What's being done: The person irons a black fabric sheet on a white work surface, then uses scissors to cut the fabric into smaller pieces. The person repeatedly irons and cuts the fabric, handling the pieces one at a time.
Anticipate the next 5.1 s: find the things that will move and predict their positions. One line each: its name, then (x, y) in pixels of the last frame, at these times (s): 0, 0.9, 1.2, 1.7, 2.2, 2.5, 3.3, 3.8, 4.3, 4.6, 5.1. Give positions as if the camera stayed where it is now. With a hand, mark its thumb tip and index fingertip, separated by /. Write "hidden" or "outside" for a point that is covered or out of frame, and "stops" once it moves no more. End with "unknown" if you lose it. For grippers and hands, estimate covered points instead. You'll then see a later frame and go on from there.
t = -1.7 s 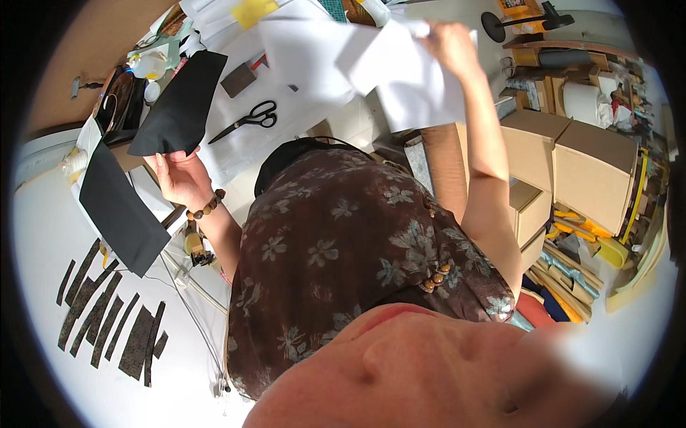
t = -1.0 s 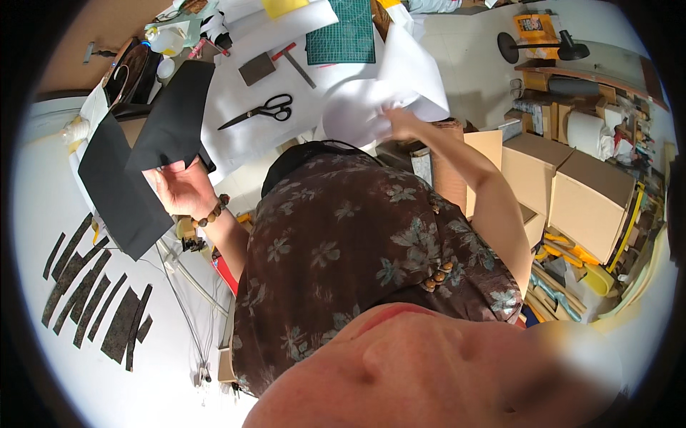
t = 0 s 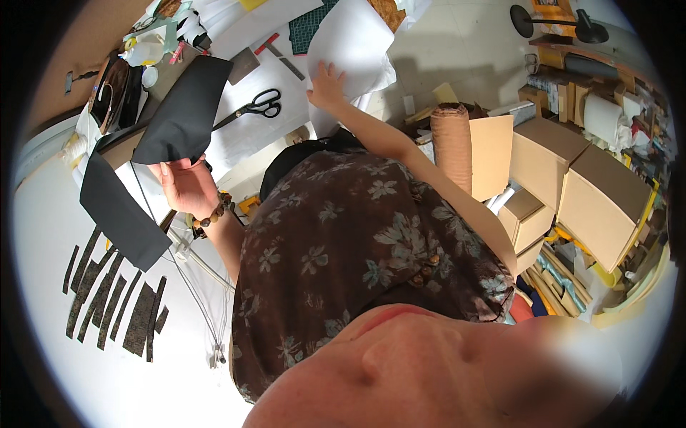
small black fabric piece: (184, 113) (239, 89) (330, 81) (313, 83) (314, 91) (316, 95) (389, 89) (323, 85) (331, 92) stops
white backing sheet: (348, 56) (331, 79) (348, 91) (348, 81) (348, 81) (348, 81) (332, 56) (339, 56) (324, 67) (321, 66) (330, 57)
left hand: (161, 169)/(153, 143) (200, 138)/(204, 119) (309, 76)/(313, 68) (305, 76)/(309, 69) (307, 97)/(302, 79) (298, 93)/(294, 78) (311, 33)/(305, 35) (312, 64)/(316, 53) (313, 58)/(306, 60) (230, 55)/(227, 60) (317, 61)/(307, 46)
right hand: (308, 94)/(315, 79) (365, 94)/(364, 79) (377, 92)/(378, 73) (323, 65)/(331, 39) (319, 70)/(326, 49) (334, 65)/(334, 59) (416, 81)/(426, 81) (351, 72)/(355, 75) stops

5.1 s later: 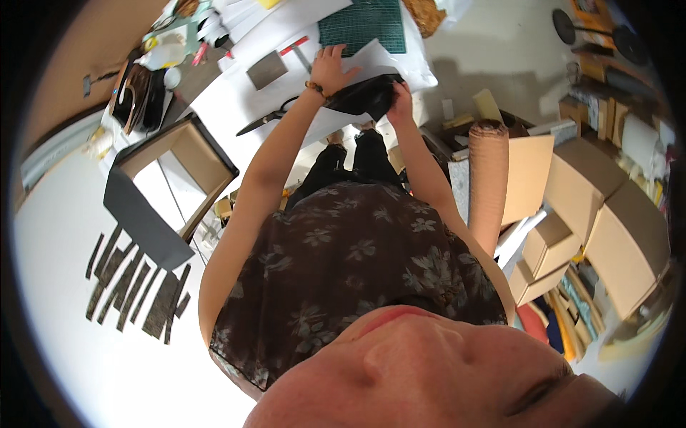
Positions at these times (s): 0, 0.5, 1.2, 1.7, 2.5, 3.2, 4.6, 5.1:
small black fabric piece: (367, 96) (386, 108) (351, 77) (351, 82) (352, 71) (358, 72) stops
white backing sheet: (367, 64) (366, 72) (412, 57) (412, 57) (412, 57) (412, 57) (412, 96) (409, 101)
left hand: (353, 65)/(343, 47) (325, 47)/(326, 41) (321, 53)/(335, 45) (331, 59)/(340, 44) (351, 67)/(356, 50) (359, 81)/(339, 59) (403, 91)/(408, 89) (404, 88)/(407, 89)
right hand: (393, 82)/(394, 78) (398, 100)/(402, 97) (388, 85)/(392, 89) (388, 93)/(391, 97) (353, 68)/(352, 48) (353, 55)/(355, 35) (405, 102)/(413, 98) (412, 97)/(415, 95)

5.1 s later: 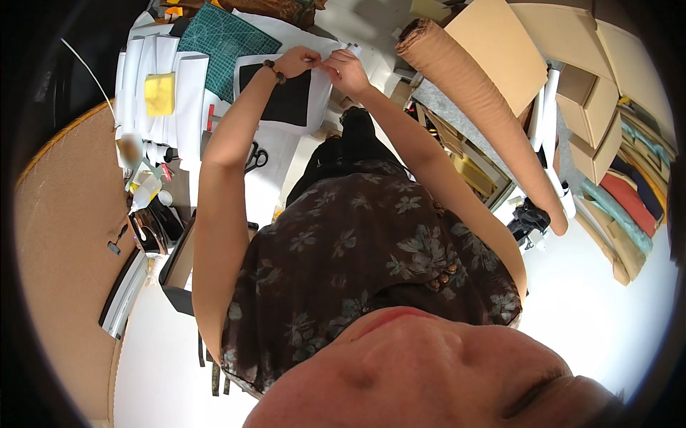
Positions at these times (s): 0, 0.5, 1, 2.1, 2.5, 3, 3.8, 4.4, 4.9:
small black fabric piece: (279, 94) (279, 94) (279, 94) (279, 94) (279, 94) (253, 68) (158, 116) stops
white backing sheet: (287, 94) (286, 89) (280, 82) (277, 78) (277, 78) (254, 69) (163, 112) stops
white sheet offcut: hidden (344, 66) (343, 68) (375, 92) (373, 89) (362, 86) outside hidden hidden
large black fabric sheet: (179, 301) (179, 301) (179, 301) (179, 301) (179, 301) (179, 301) (179, 301) (179, 301) (208, 307)
black-covered cardboard box: (180, 262) (180, 262) (180, 262) (180, 262) (180, 262) (180, 262) (180, 262) (180, 262) (214, 287)
left hand: (316, 67)/(320, 65) (308, 65)/(303, 61) (295, 76)/(301, 59) (300, 72)/(296, 52) (263, 68)/(246, 53) (216, 72)/(208, 75) (234, 200)/(227, 204) (253, 324)/(243, 325) (233, 317)/(229, 313)
right hand: (322, 71)/(322, 66) (325, 82)/(331, 72) (338, 89)/(339, 71) (399, 124)/(408, 112) (391, 101)/(400, 92) (375, 77)/(380, 69) outside (210, 235)/(207, 237) (226, 291)/(224, 298)

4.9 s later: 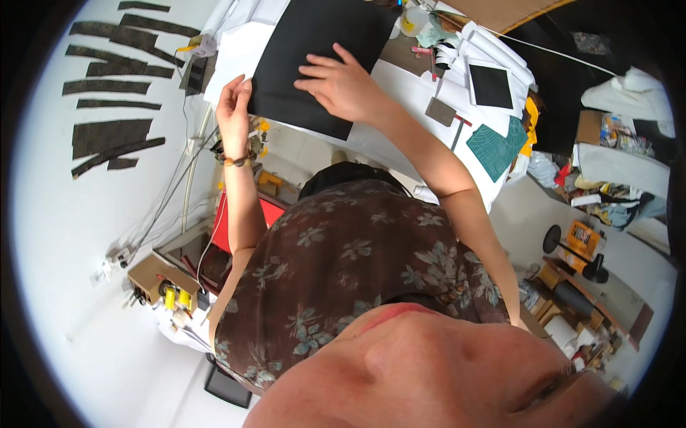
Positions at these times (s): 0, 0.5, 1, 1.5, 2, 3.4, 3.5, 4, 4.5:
large black fabric sheet: (316, 62) (316, 64) (320, 70) (346, 72) (375, 73) (361, 43) stops
black-covered cardboard box: (316, 73) (319, 77) (321, 81) (347, 82) (372, 83) (343, 97) stops
large black scissors: (409, 138) (409, 138) (409, 138) (409, 138) (421, 132) (312, 158) stops
left hand: (245, 85)/(243, 76) (229, 116)/(217, 99) (264, 114)/(259, 95) (306, 108)/(308, 107) (367, 118)/(338, 102) (378, 110)/(389, 103) stops
right hand: (317, 93)/(301, 85) (393, 38)/(404, 21) (409, 119)/(410, 113) (433, 149)/(432, 137) (421, 154)/(429, 143) (285, 179)/(284, 162) (286, 176)/(285, 160) (287, 175)/(288, 160) (291, 181)/(286, 163)

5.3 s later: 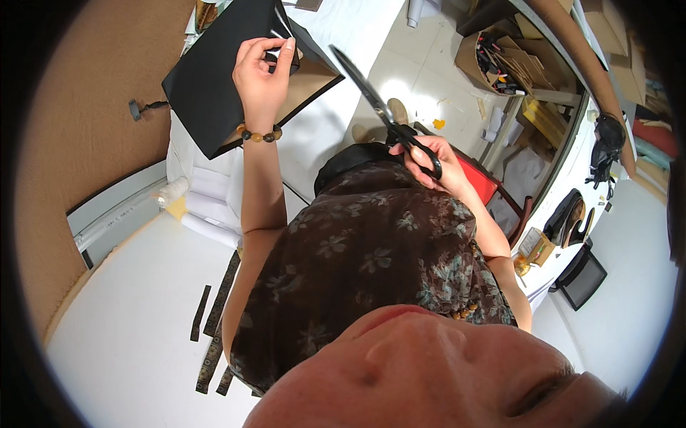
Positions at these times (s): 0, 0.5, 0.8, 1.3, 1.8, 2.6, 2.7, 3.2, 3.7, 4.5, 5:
large black fabric sheet: (222, 77) (232, 79) (231, 82) (231, 96) (232, 104) (232, 92) (244, 71) (244, 71) (249, 81) (254, 97) (263, 103)
large black scissors: (384, 112) (413, 41) (401, 17) (367, 10) (364, 14) outside outside outside outside outside outside
left hand: (296, 46)/(287, 43) (293, 63)/(300, 49) (307, 60)/(300, 56) (293, 46)/(289, 44) (291, 48)/(289, 45) (238, 77)/(249, 66) (231, 90)/(231, 76) (206, 95)/(209, 79) (246, 27)/(227, 26) (276, 25)/(249, 28) (278, 29)/(250, 31)
right hand: (411, 150)/(394, 154) (442, 81)/(445, 57) (449, 40)/(440, 11) (425, 13)/outside (424, 12)/outside outside outside outside outside outside outside

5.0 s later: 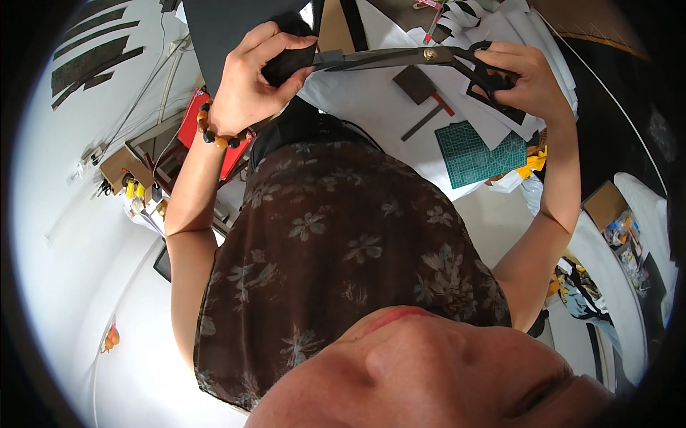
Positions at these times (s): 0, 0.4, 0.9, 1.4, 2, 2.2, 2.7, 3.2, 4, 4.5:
large black fabric sheet: (238, 32) (236, 35) (236, 39) (236, 39) (232, 37) (231, 29) (265, 34) (285, 22) (294, 27) (294, 24)
large black scissors: (429, 55) (428, 53) (430, 53) (428, 50) (433, 55) (443, 62) (437, 108) (384, 137) (382, 129) (382, 126)
left hand: (303, 71)/(312, 41) (302, 74)/(312, 45) (301, 72)/(313, 45) (298, 71)/(310, 41) (301, 77)/(309, 45) (302, 76)/(309, 42) (324, 42)/(363, 31) (357, 46)/(363, 39) (364, 50)/(365, 48) (366, 46)/(364, 48)
right hand: (488, 84)/(476, 56) (485, 79)/(472, 51) (493, 80)/(473, 52) (487, 77)/(471, 50) (500, 84)/(481, 58) (502, 98)/(494, 72) (436, 156)/(459, 139) (377, 188)/(397, 173) (371, 185)/(396, 172) (374, 181)/(395, 166)

